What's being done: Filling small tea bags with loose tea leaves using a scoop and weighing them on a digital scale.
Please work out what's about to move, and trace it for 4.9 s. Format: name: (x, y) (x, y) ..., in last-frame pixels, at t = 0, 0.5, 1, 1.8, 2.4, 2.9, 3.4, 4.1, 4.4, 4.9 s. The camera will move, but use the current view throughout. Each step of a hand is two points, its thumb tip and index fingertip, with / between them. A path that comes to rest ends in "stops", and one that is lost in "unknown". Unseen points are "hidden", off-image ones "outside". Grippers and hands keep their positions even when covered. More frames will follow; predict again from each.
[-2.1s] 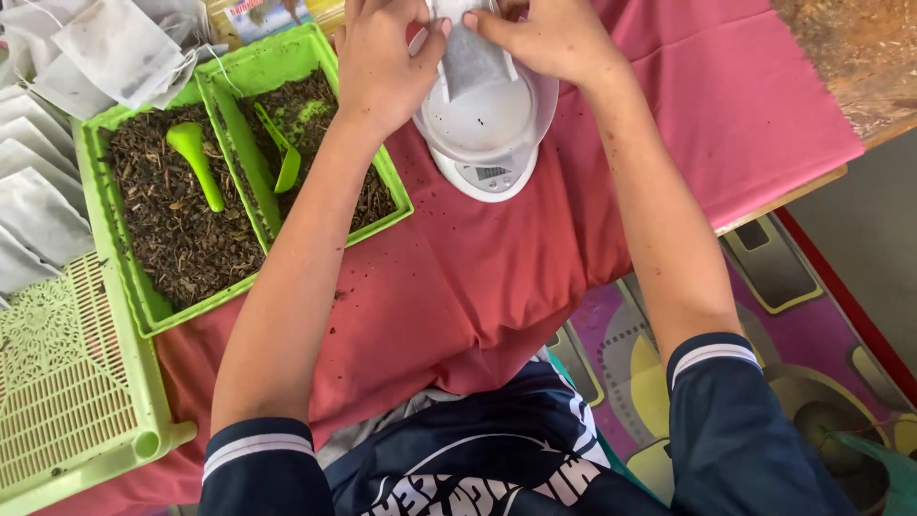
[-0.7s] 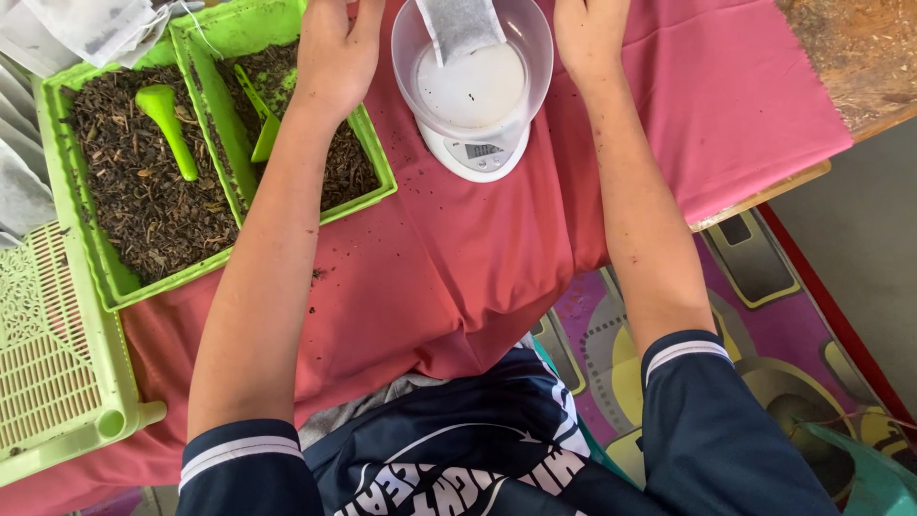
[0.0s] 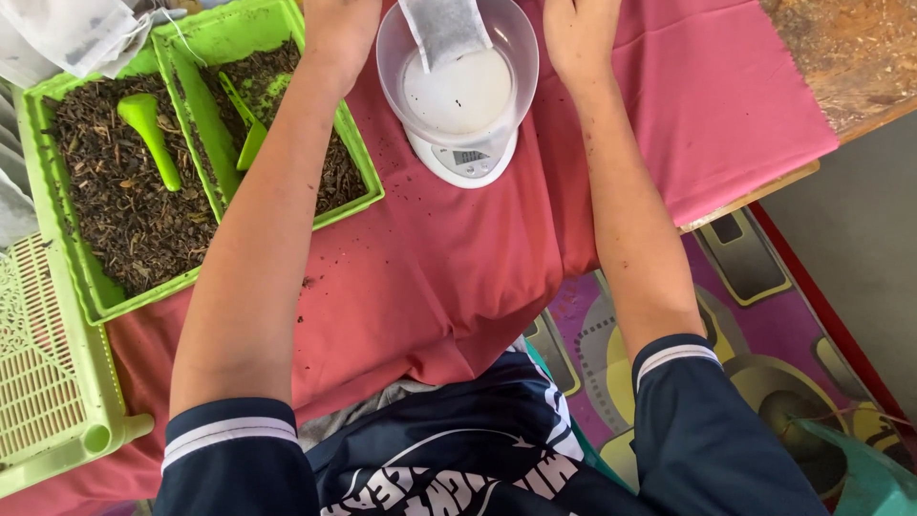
white filled tea bag: (446, 26) outside (35, 90) (79, 35) outside (55, 39) (94, 81) (57, 0) (25, 3) (36, 14)
left hand: outside/(373, 1) outside outside/(9, 72) (88, 88)/(125, 102) (75, 89)/(98, 90) (92, 96)/(112, 95) (112, 101)/(103, 73) (112, 103)/(139, 104) (83, 99)/(113, 98) (93, 100)/(104, 84)

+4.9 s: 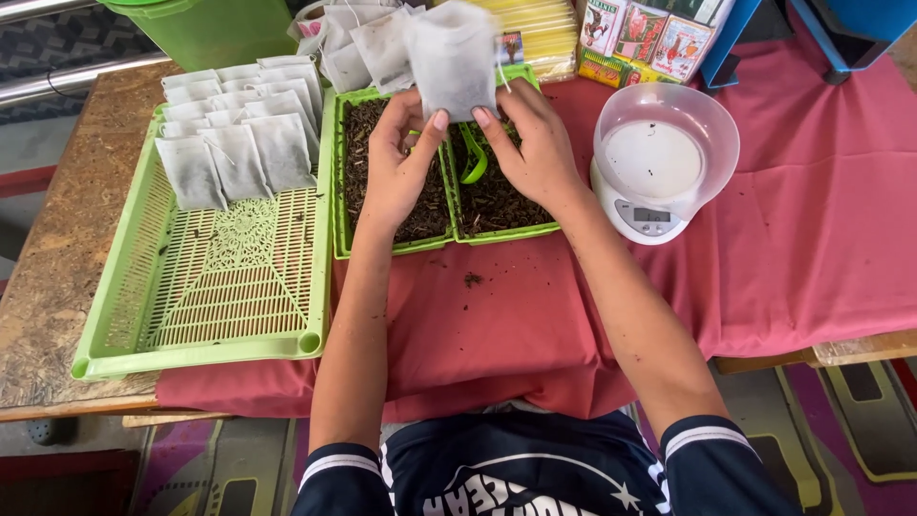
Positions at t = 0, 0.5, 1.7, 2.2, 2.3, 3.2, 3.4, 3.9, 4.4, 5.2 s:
white filled tea bag: (454, 64) (459, 86) (458, 87) (469, 98) (471, 96) (479, 98) (476, 98) (443, 84) (460, 69) (458, 68)
left hand: (443, 118)/(444, 110) (441, 117)/(431, 85) (457, 127)/(458, 127) (465, 137)/(466, 133) (471, 137)/(457, 151) (456, 148)/(463, 150) (458, 137)/(460, 132) (438, 117)/(443, 113) (454, 123)/(458, 128) (456, 127)/(426, 76)
right hand: (481, 113)/(488, 112) (464, 134)/(464, 117) (471, 123)/(478, 120) (482, 111)/(490, 115) (487, 108)/(489, 108) (500, 106)/(510, 123) (500, 108)/(505, 121) (467, 127)/(492, 136) (474, 113)/(498, 129) (472, 119)/(493, 107)

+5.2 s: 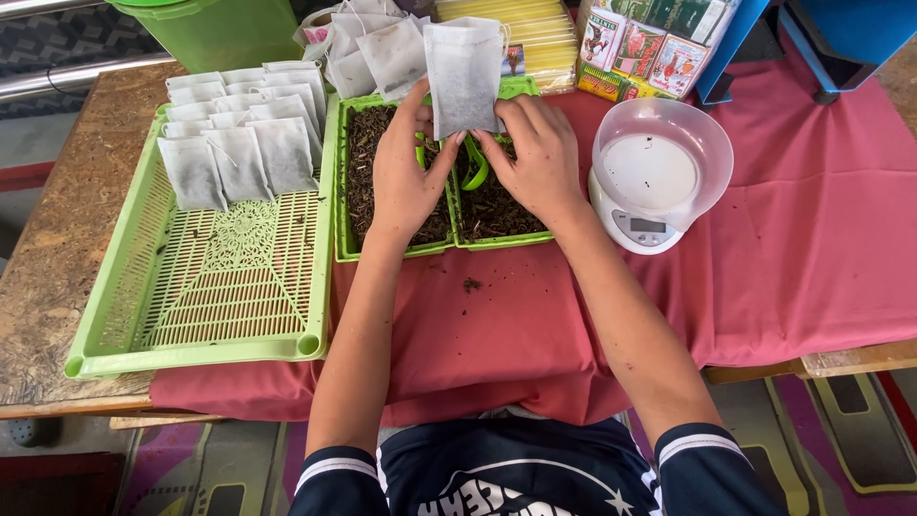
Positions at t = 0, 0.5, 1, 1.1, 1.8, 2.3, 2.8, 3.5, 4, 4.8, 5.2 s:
white filled tea bag: (464, 77) (466, 84) (461, 92) (462, 89) (467, 94) (466, 95) (467, 92) (463, 93) (464, 101) stops
left hand: (461, 134)/(432, 84) (457, 133)/(442, 113) (456, 139)/(440, 126) (456, 137)/(441, 124) (455, 136)/(450, 84) (455, 135)/(457, 97) (455, 138)/(465, 91) (454, 138)/(454, 87) (459, 141)/(453, 92) (458, 144)/(460, 94) (456, 145)/(461, 88)
right hand: (476, 127)/(497, 116) (474, 128)/(498, 128) (475, 132)/(496, 130) (475, 133)/(494, 127) (480, 128)/(479, 84) (480, 128)/(478, 89) (477, 137)/(476, 81) (477, 134)/(487, 84) (476, 137)/(485, 112) (474, 140)/(477, 86) (472, 138)/(474, 86)

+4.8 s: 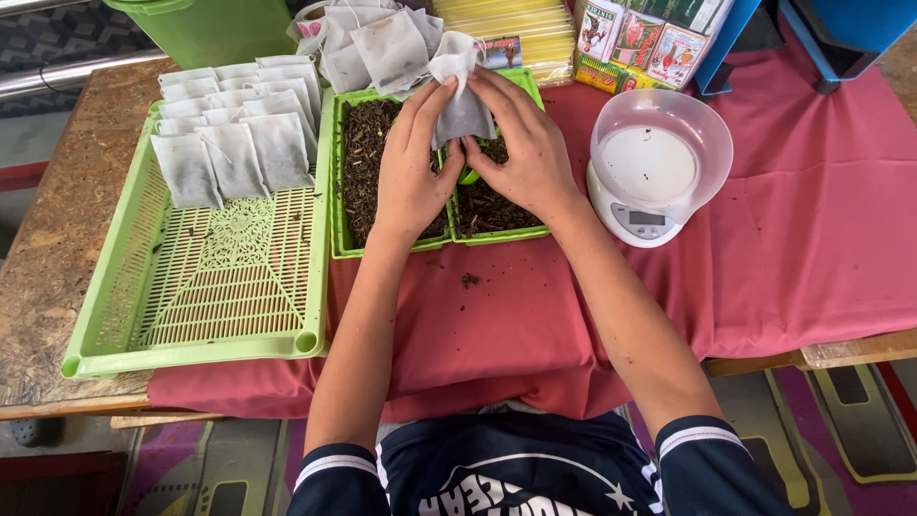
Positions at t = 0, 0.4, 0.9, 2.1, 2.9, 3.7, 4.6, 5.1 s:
white filled tea bag: (460, 90) (464, 92) (465, 97) (461, 109) (465, 115) (465, 120) (466, 118) (451, 115)

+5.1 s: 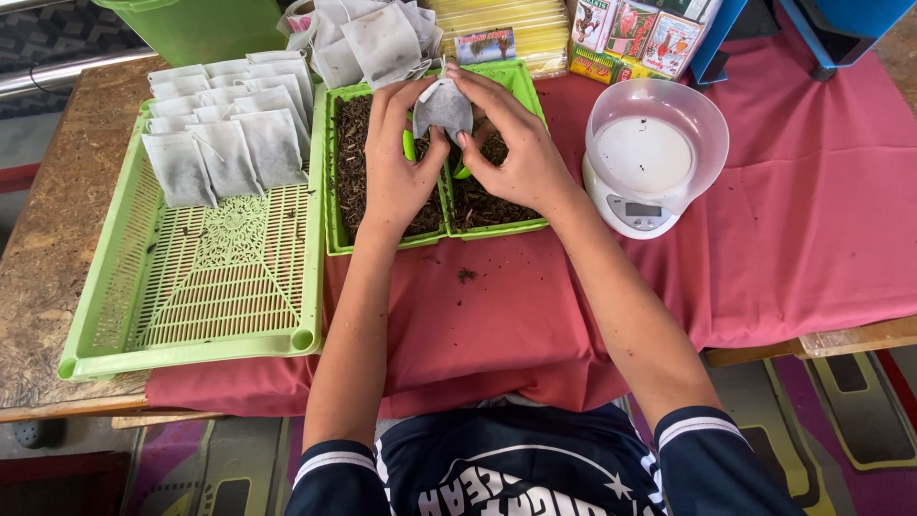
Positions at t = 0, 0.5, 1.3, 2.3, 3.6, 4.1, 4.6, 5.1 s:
white filled tea bag: (443, 109) (442, 104) (447, 95) (447, 91) (458, 66) (445, 73) (459, 72) (433, 82)
left hand: (435, 125)/(433, 83) (434, 123)/(430, 79) (457, 129)/(434, 69) (458, 126)/(428, 72) (463, 126)/(428, 72) (440, 111)/(433, 102) (449, 119)/(446, 113) (435, 112)/(429, 97)
right hand: (463, 133)/(450, 77) (455, 129)/(448, 75) (455, 122)/(463, 78) (463, 106)/(465, 71) (472, 99)/(481, 78) (462, 109)/(462, 85) (463, 106)/(472, 85) (455, 114)/(460, 121)

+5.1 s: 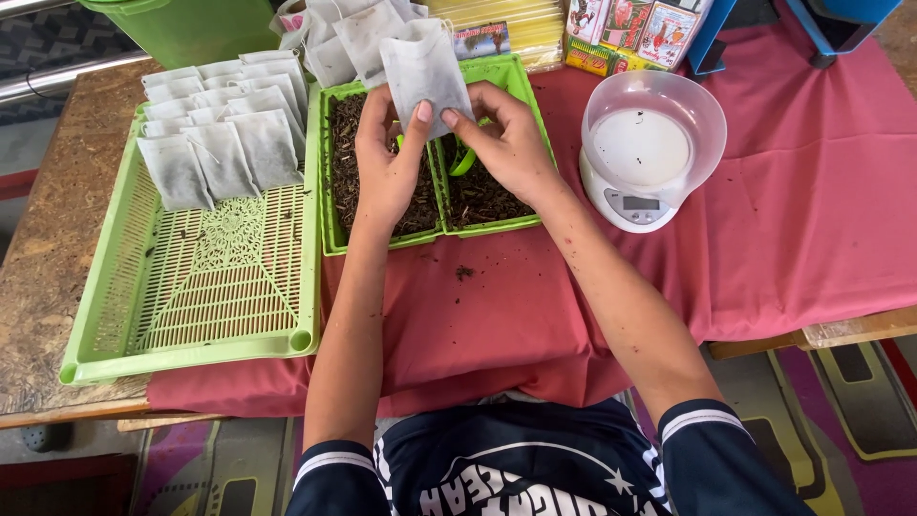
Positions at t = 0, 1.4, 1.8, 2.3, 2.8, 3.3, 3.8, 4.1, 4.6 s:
white filled tea bag: (426, 79) (451, 81) (438, 76) (447, 67) (446, 87) (437, 93) (254, 169) (268, 168) (262, 168)
left hand: (427, 109)/(421, 94) (444, 116)/(448, 113) (437, 112)/(441, 109) (446, 119)/(452, 126) (435, 112)/(434, 112) (423, 122)/(416, 122) (249, 186)/(228, 185) (266, 189)/(254, 188) (258, 158)/(226, 153)
right hand: (449, 110)/(454, 117) (464, 92)/(475, 108) (454, 104)/(457, 105) (456, 101)/(453, 101) (453, 105)/(454, 94) (452, 97)/(458, 111) (251, 163)/(254, 141) (273, 170)/(279, 156) (267, 133)/(286, 147)

